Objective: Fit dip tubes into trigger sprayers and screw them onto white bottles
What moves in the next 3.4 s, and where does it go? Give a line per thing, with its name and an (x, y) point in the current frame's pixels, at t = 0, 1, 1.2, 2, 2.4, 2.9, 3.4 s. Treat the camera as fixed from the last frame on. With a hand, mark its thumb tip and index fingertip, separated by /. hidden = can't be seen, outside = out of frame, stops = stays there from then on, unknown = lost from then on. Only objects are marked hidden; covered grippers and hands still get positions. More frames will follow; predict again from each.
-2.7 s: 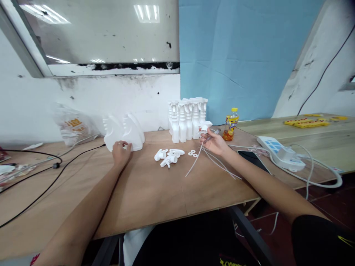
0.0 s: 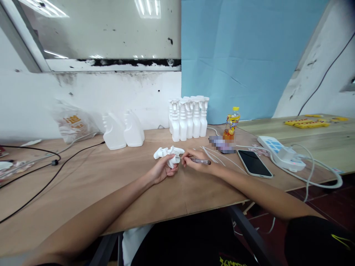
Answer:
slim metal pick tool: (200, 161) (200, 160) (201, 163) (204, 168) (205, 156) (202, 152) (204, 145)
white trigger sprayer head: (174, 160) (172, 164) (170, 163) (173, 159) (173, 156) (163, 150) (154, 151)
left hand: (175, 155)/(176, 161) (175, 157)/(170, 166) (174, 157)/(169, 165) (174, 154)/(177, 160) (176, 156)/(176, 155) (167, 152)/(163, 157) (153, 147)/(149, 157)
right hand: (185, 159)/(182, 161) (186, 161)/(183, 168) (185, 164)/(175, 162) (187, 161)/(178, 164) (186, 157)/(182, 165) (186, 155)/(187, 165) (193, 144)/(195, 151)

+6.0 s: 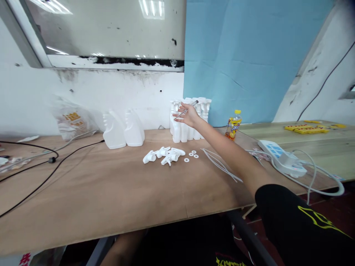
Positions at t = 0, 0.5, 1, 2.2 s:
slim metal pick tool: (190, 107) (202, 98) (207, 103) (183, 113)
white trigger sprayer head: (176, 105) (179, 89) (183, 93) (169, 112)
white plastic bottle: (176, 129) (177, 127) (185, 134) (168, 160)
right hand: (181, 102)/(180, 106) (198, 83)/(190, 89) (205, 80)/(190, 91) (165, 120)/(170, 125)

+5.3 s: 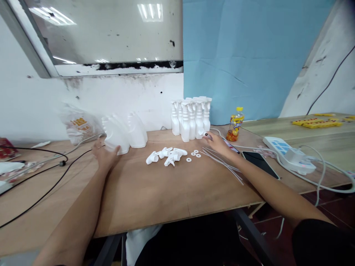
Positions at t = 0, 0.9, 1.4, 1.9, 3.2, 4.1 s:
slim metal pick tool: (207, 135) (197, 149) (204, 151) (204, 155) (209, 146) hidden
white trigger sprayer head: (204, 137) (180, 156) (176, 163) (175, 165) (167, 161) (163, 169)
left hand: (119, 143)/(103, 137) (179, 157)/(180, 155) (176, 155)/(178, 159) (178, 156)/(177, 160) (171, 158)/(170, 158) (166, 154)/(167, 153)
right hand: (204, 138)/(204, 138) (188, 152)/(190, 162) (187, 152)/(186, 156) (185, 152)/(185, 161) (197, 144)/(196, 150) unknown

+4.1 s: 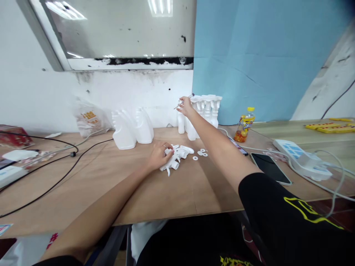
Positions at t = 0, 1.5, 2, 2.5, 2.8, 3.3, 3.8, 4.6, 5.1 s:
slim metal pick tool: hidden (201, 108) (237, 97) (226, 122) (223, 123) (217, 125) (212, 127) (212, 142) (206, 156)
white trigger sprayer head: hidden (189, 95) (238, 76) (217, 122) (210, 131) (213, 136) (210, 130) (177, 148) (180, 149)
white plastic bottle: hidden (176, 141) (147, 127) (143, 132) stops
thin translucent dip tube: hidden hidden (219, 95) (223, 158) (227, 163) (236, 161) (233, 163) hidden hidden
left hand: (173, 151)/(173, 150) (169, 143)/(168, 131) (143, 133)/(140, 124) (150, 140)/(135, 129) (150, 140)/(138, 131) (150, 143)/(144, 149) (160, 140)/(158, 143) (178, 146)/(175, 142) (182, 150)/(176, 143)

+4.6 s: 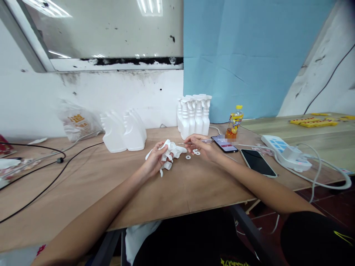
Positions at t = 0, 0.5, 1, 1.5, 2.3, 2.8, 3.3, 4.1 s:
slim metal pick tool: (202, 141) (197, 155) (199, 155) (201, 148) (199, 155) (201, 147) (208, 131) (197, 101)
white trigger sprayer head: (184, 101) (184, 101) (184, 101) (184, 101) (184, 101) (184, 101) (184, 101) (170, 96)
white plastic bottle: (185, 127) (185, 127) (185, 127) (185, 127) (185, 127) (185, 127) (185, 127) (170, 142)
left hand: (169, 146)/(167, 143) (173, 150)/(168, 144) (172, 149)/(168, 144) (171, 148)/(171, 145) (170, 146)/(170, 147) (171, 147)/(163, 140) (171, 153)/(169, 150) (181, 119)/(168, 107)
right hand: (190, 140)/(186, 144) (185, 153)/(181, 156) (186, 153)/(182, 156) (187, 147)/(184, 151) (184, 154)/(177, 151) (189, 145)/(187, 150) (198, 130)/(192, 128) (195, 85)/(179, 90)

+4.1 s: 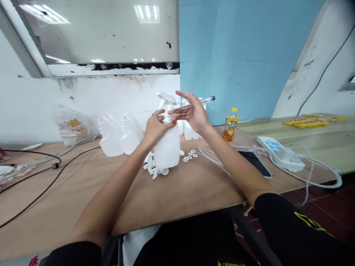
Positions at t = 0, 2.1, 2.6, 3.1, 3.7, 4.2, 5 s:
slim metal pick tool: (193, 104) (223, 108) (214, 126) (206, 134) (193, 157) (197, 156) (189, 174)
white trigger sprayer head: (167, 100) (210, 99) (201, 125) (199, 130) (168, 156) (166, 155) (163, 156)
white plastic bottle: (167, 145) (106, 149) (107, 148) stops
thin translucent dip tube: hidden (215, 137) (224, 155) (220, 155) hidden hidden hidden
left hand: (177, 122)/(165, 110) (108, 133)/(101, 126) unknown
right hand: (191, 89)/(175, 94) (208, 106)/(206, 109) (199, 127)/(205, 132) (197, 132)/(199, 133) (178, 155)/(170, 148) (180, 153)/(181, 156) (173, 165)/(177, 170)

